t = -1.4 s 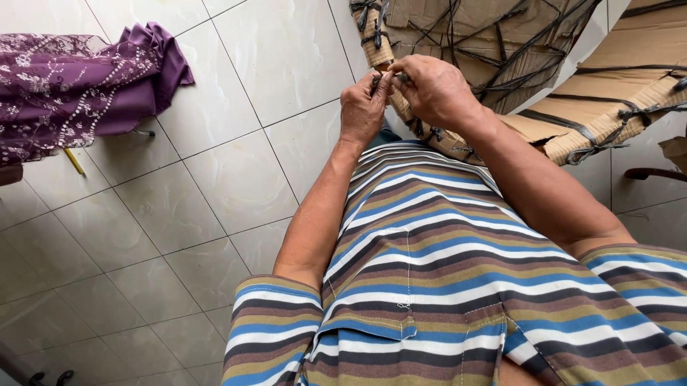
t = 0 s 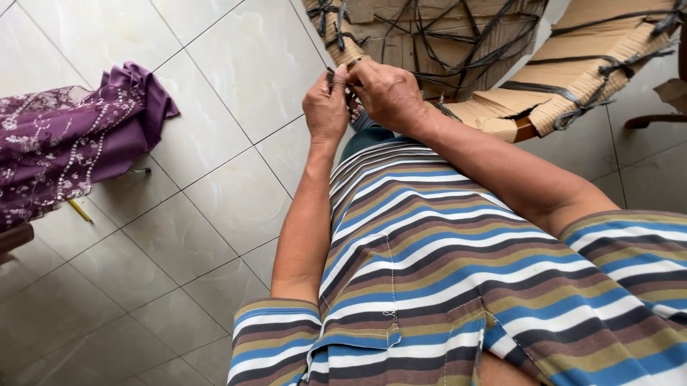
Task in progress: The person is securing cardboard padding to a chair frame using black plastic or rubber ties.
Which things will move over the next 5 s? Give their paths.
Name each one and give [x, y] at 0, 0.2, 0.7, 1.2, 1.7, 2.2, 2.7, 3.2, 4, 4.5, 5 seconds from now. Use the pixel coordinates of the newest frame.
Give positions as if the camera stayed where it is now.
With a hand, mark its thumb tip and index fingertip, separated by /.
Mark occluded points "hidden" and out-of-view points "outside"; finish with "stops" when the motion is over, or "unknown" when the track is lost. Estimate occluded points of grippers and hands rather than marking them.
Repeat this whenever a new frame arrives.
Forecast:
black plastic tie: [339, 77] [340, 82] [356, 94] [359, 94] [367, 84] [376, 67] [352, 64] [349, 65] [347, 60] [350, 74] [359, 78]
left hand: [343, 68]/[347, 89] [338, 68]/[349, 87] [348, 93]/[353, 91] [361, 96]/[353, 108] [344, 103]/[347, 118] [377, 81]/[374, 69] [363, 71]/[365, 76] [355, 65]/[358, 73] [355, 79]/[342, 62] [356, 84]/[341, 65] [351, 81]/[354, 82]
right hand: [353, 83]/[354, 77] [358, 93]/[352, 91] [361, 95]/[361, 92] [362, 90]/[362, 87] [389, 63]/[405, 69] [379, 51]/[389, 60] [369, 70]/[365, 70] [368, 59]/[375, 68] [359, 69]/[358, 65] [357, 75]/[349, 68] [362, 75]/[362, 84]

